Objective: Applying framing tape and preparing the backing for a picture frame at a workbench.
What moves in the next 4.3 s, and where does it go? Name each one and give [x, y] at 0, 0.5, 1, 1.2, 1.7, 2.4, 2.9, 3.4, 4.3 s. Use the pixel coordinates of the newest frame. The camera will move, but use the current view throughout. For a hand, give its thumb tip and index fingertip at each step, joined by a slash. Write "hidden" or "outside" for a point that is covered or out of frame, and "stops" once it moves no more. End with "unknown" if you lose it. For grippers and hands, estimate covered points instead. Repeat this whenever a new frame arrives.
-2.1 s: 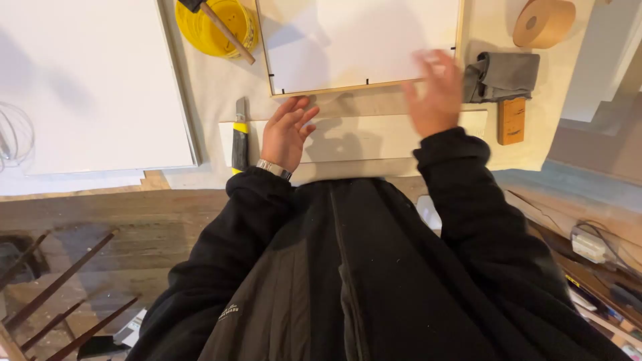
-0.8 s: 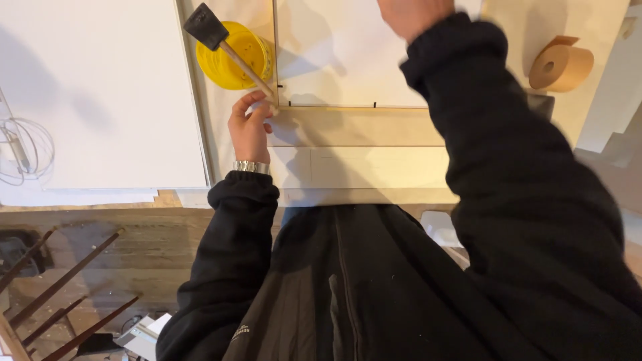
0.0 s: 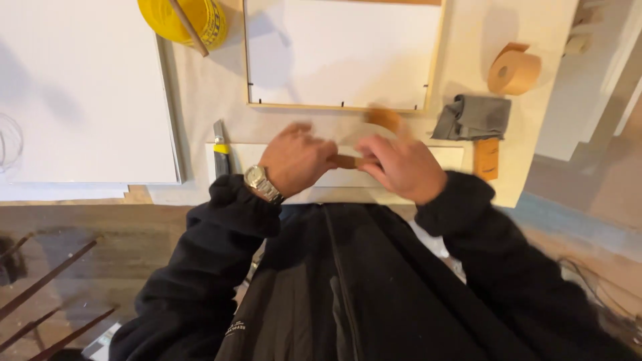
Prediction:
strip of brown paper tape: [371, 135] [383, 231] [360, 277] [366, 270] [419, 257] [399, 245] [380, 233] [324, 218] [364, 207]
left hand: [336, 162]/[330, 145] [343, 241]/[343, 235] [337, 253]/[344, 251] [342, 236]/[349, 235] [327, 256]/[340, 241] [392, 240]/[389, 238] [358, 215]/[359, 213] [261, 202]/[264, 197] [293, 208]/[292, 199]
right hand: [361, 168]/[363, 152] [349, 236]/[350, 223] [350, 273]/[344, 265] [363, 276]/[356, 270] [463, 299]/[446, 301] [395, 240]/[385, 235] [393, 237]/[380, 237] [397, 241]/[389, 243] [441, 208]/[439, 198]

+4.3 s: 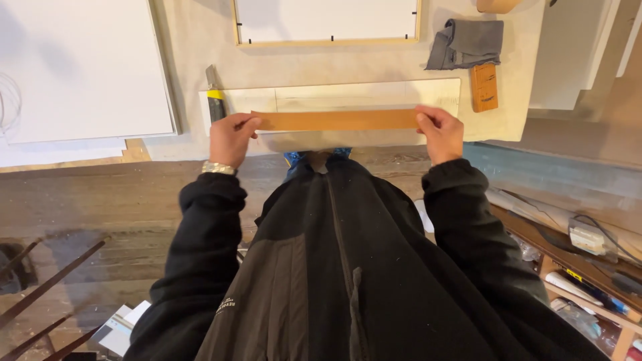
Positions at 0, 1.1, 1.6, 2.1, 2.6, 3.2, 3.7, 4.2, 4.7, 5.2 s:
strip of brown paper tape: [337, 120] [328, 107] [343, 109] stops
black foam brush with wooden handle: outside outside outside [261, 19] [355, 92] [313, 114] [270, 117] [373, 110] [394, 99] [337, 102]
yellow and black utility knife: [216, 101] [216, 101] [216, 101] [216, 101] [229, 102] [227, 130] [227, 130] [230, 129] stops
left hand: [258, 122]/[257, 116] [256, 112]/[244, 117] [253, 136]/[243, 148] [246, 137]/[240, 133] [228, 125]/[215, 96] [218, 147]/[223, 125] [217, 149]/[221, 126] [219, 148]/[224, 125] [221, 147]/[228, 124] [223, 147]/[230, 125]
right hand: [421, 115]/[419, 106] [394, 80]/[406, 73] outside outside [393, 122]/[389, 121] [356, 110]/[355, 109] [279, 117]/[290, 113] [386, 110]/[394, 111] [414, 109]/[411, 111] [351, 107]/[345, 109]

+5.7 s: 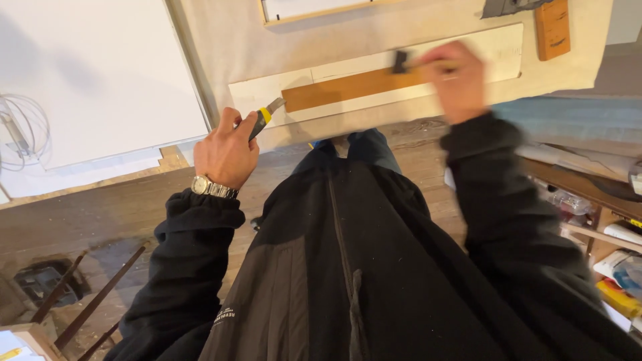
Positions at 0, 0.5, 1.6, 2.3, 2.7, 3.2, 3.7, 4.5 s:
black foam brush with wooden handle: [417, 63] [472, 58] [388, 84] [597, 37] outside [382, 27] [287, 43] [290, 59]
yellow and black utility knife: [260, 120] [258, 122] [262, 123] [276, 114] [424, 78] [432, 57] [428, 59] [426, 60]
left hand: [250, 143]/[254, 117] [248, 144]/[251, 118] [250, 143]/[254, 117] [276, 133]/[271, 107] [418, 102]/[422, 77] [434, 88]/[430, 57] [432, 89]/[425, 55] [432, 85]/[424, 55]
right hand: [431, 68]/[425, 68] [481, 61]/[477, 55] [404, 85]/[400, 82] [629, 18]/[636, 21] outside [365, 28]/[368, 19] [275, 47]/[278, 39] [280, 63]/[280, 51]

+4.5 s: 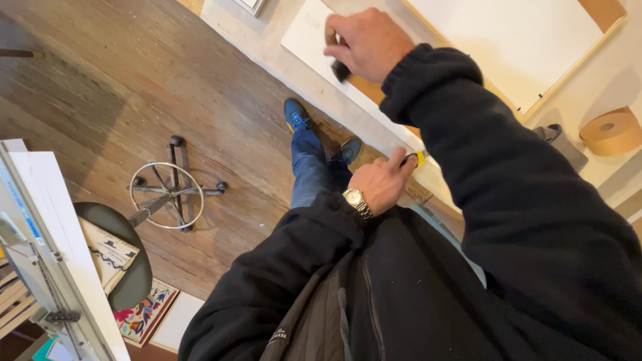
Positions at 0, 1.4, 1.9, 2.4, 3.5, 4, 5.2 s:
strip of brown paper tape: [377, 95] [377, 95] [377, 95] [377, 95] [405, 158] [399, 155] [461, 62]
black foam brush with wooden handle: [336, 55] [457, 24] hidden hidden hidden hidden hidden
yellow and black utility knife: [412, 159] [346, 99] [298, 48] [293, 53] [294, 42] stops
left hand: [400, 178]/[414, 155] [335, 122]/[336, 92] [284, 75]/[282, 40] [283, 72]/[287, 62] [298, 82]/[304, 86] [313, 74]/[314, 71] outside
right hand: [326, 48]/[335, 40] [469, 46]/[478, 45] outside unknown

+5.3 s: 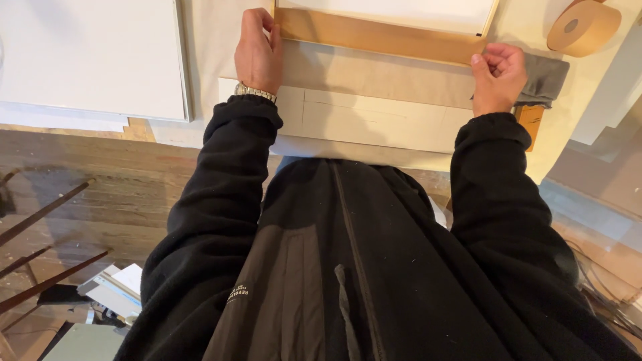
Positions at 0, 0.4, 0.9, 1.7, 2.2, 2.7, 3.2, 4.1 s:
left hand: [276, 27]/[268, 22] [274, 26]/[273, 27] [277, 36]/[271, 24] [329, 86]/[305, 36] [328, 87]/[307, 37] [341, 90]/[317, 39] [349, 88]/[324, 38] [415, 125]/[416, 73]

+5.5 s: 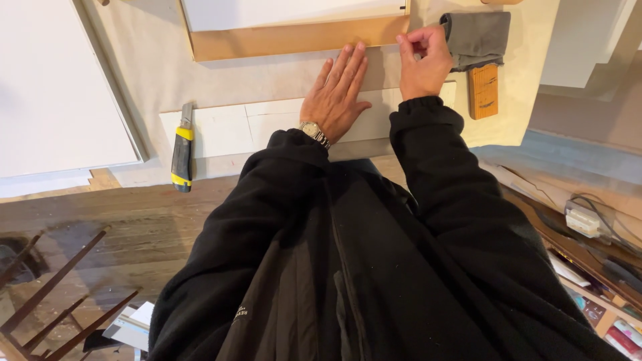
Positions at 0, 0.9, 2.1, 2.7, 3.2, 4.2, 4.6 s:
strip of brown paper tape: [299, 37] [272, 48] stops
small orange wooden block: [483, 91] [483, 91] [483, 91] [483, 91] [483, 91] [459, 97] [487, 103]
left hand: [370, 107]/[363, 58] [396, 102]/[391, 51] [180, 48]/[189, 63] [198, 50]/[196, 53] [176, 52]/[176, 57] [164, 49]/[166, 56] [174, 54]/[176, 59]
right hand: [399, 36]/[413, 39] [426, 49]/[434, 35] [249, 59]/[255, 63] [211, 68]/[210, 66] [328, 60]/[332, 61] [450, 109]/[480, 87] [477, 119]/[498, 104]

